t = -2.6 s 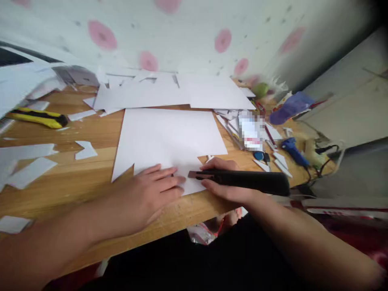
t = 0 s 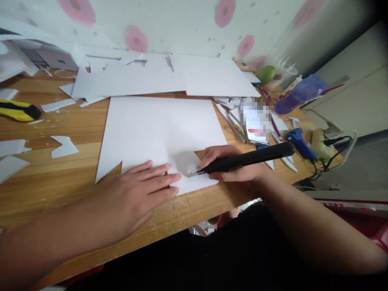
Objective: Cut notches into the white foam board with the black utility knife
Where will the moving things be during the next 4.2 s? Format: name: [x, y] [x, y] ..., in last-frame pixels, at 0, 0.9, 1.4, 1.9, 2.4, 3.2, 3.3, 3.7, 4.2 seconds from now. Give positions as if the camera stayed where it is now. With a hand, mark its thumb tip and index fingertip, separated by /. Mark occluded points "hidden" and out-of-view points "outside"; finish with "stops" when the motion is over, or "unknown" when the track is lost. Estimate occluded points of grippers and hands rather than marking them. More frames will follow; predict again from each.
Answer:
black utility knife: [246, 159] [257, 157] [255, 160] [253, 175] [260, 194] [245, 164] [244, 164] [246, 166] [247, 167]
right hand: [209, 177]/[201, 172] [230, 167]/[218, 158] [219, 171]/[215, 153] [216, 181]/[213, 162] [227, 188]/[222, 167] [205, 161]/[215, 172] [202, 161]/[213, 173] stops

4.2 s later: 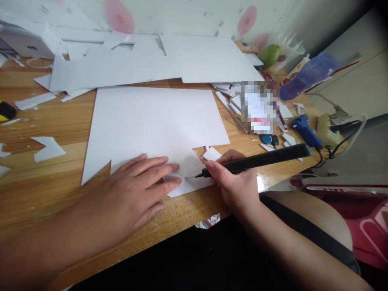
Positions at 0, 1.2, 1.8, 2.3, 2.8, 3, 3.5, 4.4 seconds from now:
black utility knife: [253, 162] [263, 158] [267, 152] [257, 141] [252, 133] [247, 129] [247, 126] [228, 116]
left hand: [166, 197]/[180, 183] [173, 205]/[183, 180] [172, 199]/[183, 181] [171, 197]/[182, 181] [167, 198]/[182, 183] [164, 198]/[182, 182] [164, 198]/[182, 182] [159, 200]/[181, 183]
right hand: [202, 160]/[216, 171] [211, 160]/[224, 170] [211, 161]/[224, 166] [212, 153]/[225, 158] [211, 151]/[223, 151] [205, 153]/[221, 147] [210, 145]/[221, 147] [201, 147]/[212, 143]

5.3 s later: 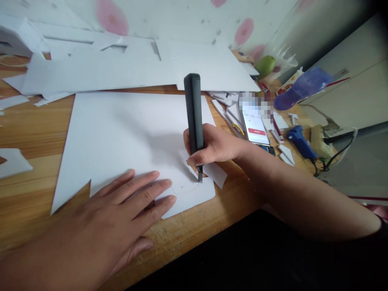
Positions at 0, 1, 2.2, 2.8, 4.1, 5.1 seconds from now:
black utility knife: [195, 125] [196, 121] [226, 128] [218, 130] [200, 124] [349, 136]
left hand: [154, 224]/[174, 203] [150, 223]/[174, 202] [154, 221]/[174, 202] [155, 225]/[174, 203] [166, 242]/[175, 206] [158, 211]/[175, 198]
right hand: [186, 166]/[193, 155] [183, 155]/[191, 147] [202, 158]/[208, 155] [197, 157]/[204, 154] [188, 148]/[192, 143] [297, 157]/[302, 152]

